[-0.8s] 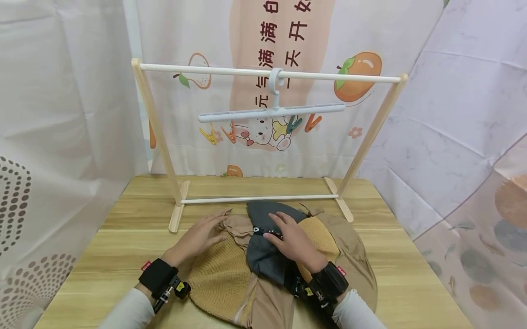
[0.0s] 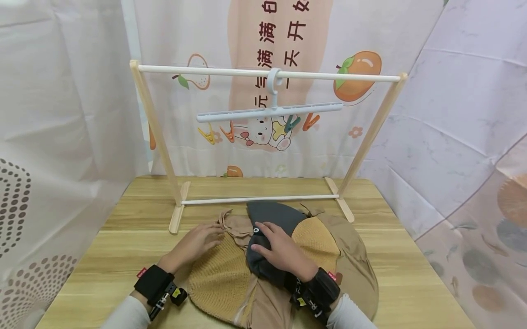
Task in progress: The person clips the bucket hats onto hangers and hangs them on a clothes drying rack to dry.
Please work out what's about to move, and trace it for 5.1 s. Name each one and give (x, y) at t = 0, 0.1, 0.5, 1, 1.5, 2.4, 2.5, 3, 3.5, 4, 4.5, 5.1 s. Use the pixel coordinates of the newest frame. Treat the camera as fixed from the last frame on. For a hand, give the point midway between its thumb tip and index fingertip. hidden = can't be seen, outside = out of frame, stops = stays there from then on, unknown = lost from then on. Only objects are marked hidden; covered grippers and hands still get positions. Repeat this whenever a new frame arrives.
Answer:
left hand: (226, 239) (225, 241) (220, 246) (215, 248) (217, 255) (213, 257) stops
right hand: (258, 237) (257, 237) (251, 240) (239, 249) (229, 266) (220, 300) (220, 303) (221, 316) (218, 321) (221, 315) (224, 315) (226, 310)

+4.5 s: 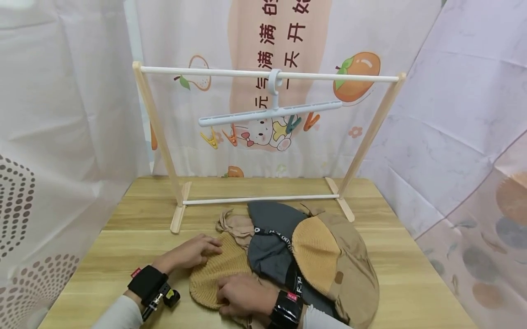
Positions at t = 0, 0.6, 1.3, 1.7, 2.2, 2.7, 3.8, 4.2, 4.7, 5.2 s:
tan bucket hat with woven straw brim: (229, 271) (228, 271) (227, 267) (227, 262) (229, 262) (227, 260) (230, 258) (232, 259) stops
left hand: (218, 257) (217, 259) (216, 261) (215, 256) (209, 250) (205, 246) (214, 245) (215, 243) (219, 240) (219, 234)
right hand: (226, 314) (227, 308) (229, 298) (231, 288) (233, 280) (232, 272) (232, 269) (233, 270) (230, 273) (225, 266)

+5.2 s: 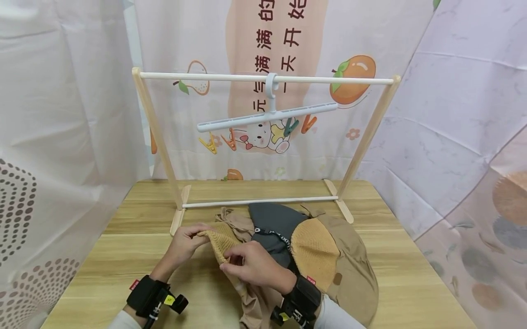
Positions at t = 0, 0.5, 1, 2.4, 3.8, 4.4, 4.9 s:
tan bucket hat with woven straw brim: (231, 256) (232, 254) (234, 255) (234, 241) (243, 217) (250, 212) (255, 210)
left hand: (218, 235) (216, 230) (215, 222) (213, 205) (231, 174) (236, 168) (243, 169)
right hand: (224, 267) (225, 261) (229, 253) (230, 228) (245, 203) (256, 190) (265, 183)

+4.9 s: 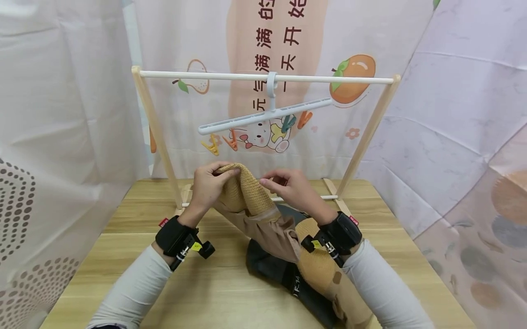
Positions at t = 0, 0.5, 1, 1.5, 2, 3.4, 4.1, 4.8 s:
tan bucket hat with woven straw brim: (255, 209) (261, 203) (271, 200) (274, 197) (281, 192) (290, 178) stops
left hand: (243, 168) (251, 167) (260, 164) (269, 160) (275, 156) (285, 145) stops
right hand: (265, 183) (271, 179) (279, 174) (283, 167) (292, 161) (306, 139) (309, 131) (309, 119)

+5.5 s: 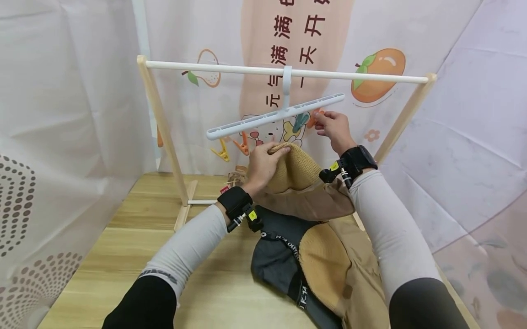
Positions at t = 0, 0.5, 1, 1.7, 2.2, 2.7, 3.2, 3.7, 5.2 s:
light blue hanger with colored clips: (283, 113) (282, 112) (277, 114) (272, 116) (268, 118) (266, 118) (266, 117) (264, 117) (259, 112)
left hand: (293, 146) (296, 147) (301, 146) (302, 148) (304, 148) (303, 146) (303, 141) (308, 143) (293, 147)
right hand: (321, 113) (325, 114) (323, 114) (318, 123) (315, 126) (314, 128) (315, 127) (317, 123) (324, 157)

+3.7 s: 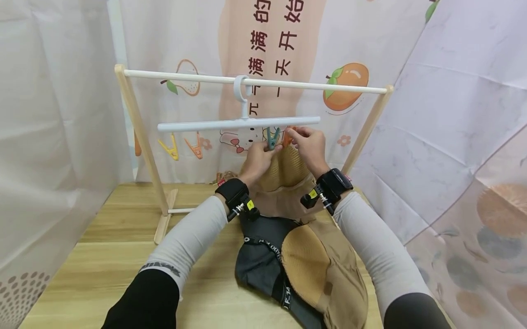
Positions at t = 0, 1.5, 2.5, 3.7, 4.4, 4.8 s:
tan bucket hat with woven straw brim: (284, 181) (276, 175) (273, 177) (266, 178) stops
left hand: (285, 148) (272, 152) (265, 155) (248, 168) (249, 175) (244, 178)
right hand: (293, 129) (300, 160) (294, 162) (296, 174) (292, 188) (291, 192)

